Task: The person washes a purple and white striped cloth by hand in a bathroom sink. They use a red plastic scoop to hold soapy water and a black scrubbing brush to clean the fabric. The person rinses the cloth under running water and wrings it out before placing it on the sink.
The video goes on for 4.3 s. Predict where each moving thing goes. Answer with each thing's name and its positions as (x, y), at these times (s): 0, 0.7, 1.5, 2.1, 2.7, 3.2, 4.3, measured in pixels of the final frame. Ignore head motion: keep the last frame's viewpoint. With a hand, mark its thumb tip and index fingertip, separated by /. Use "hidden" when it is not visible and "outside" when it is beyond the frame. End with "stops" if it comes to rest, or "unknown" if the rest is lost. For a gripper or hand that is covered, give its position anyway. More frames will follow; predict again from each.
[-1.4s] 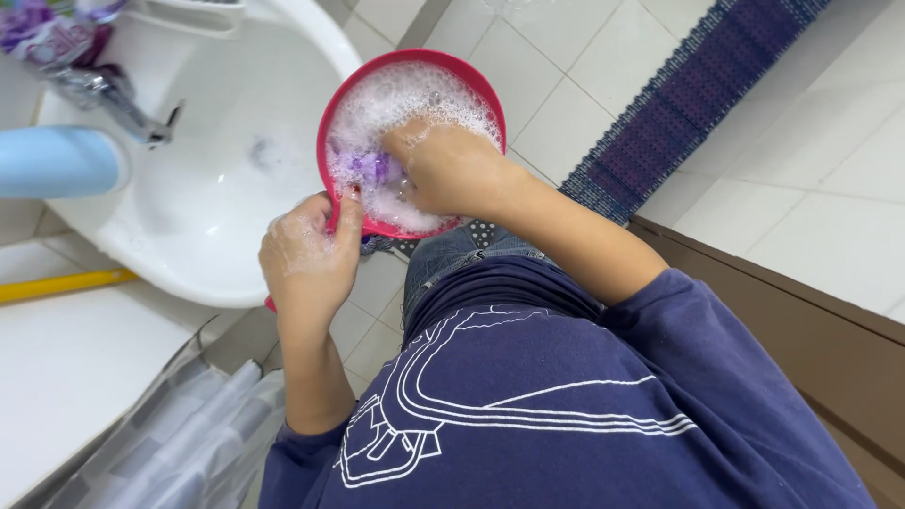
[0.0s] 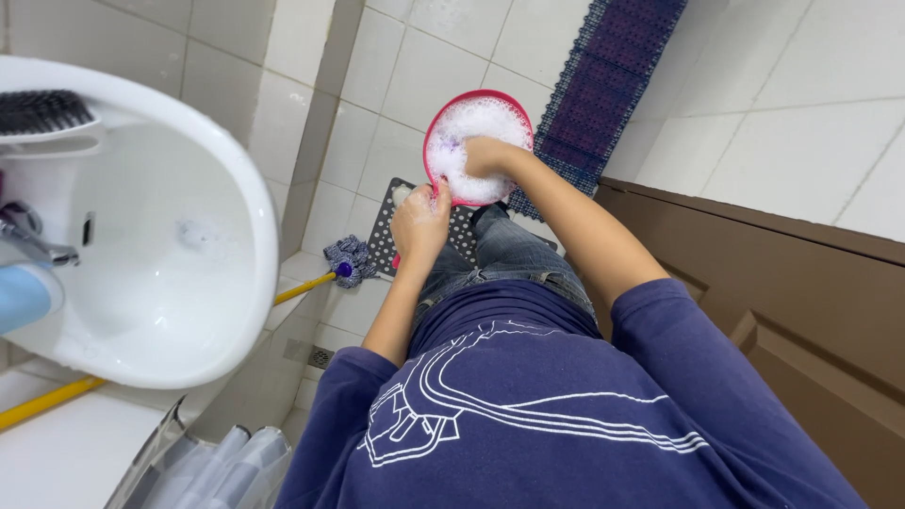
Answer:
red plastic scoop: (478, 147) (392, 164) (382, 143) (481, 43) outside outside outside
purple and white striped cloth: (452, 143) (334, 95) (173, 228) (173, 228) (173, 228) (173, 228) hidden
left hand: (444, 183)/(436, 207) (371, 189)/(374, 213) (363, 179)/(365, 197) (465, 68)/(455, 97) outside outside outside
right hand: (474, 170)/(474, 167) (288, 126)/(301, 120) (376, 141)/(362, 130) (639, 8)/(636, 0) outside outside outside

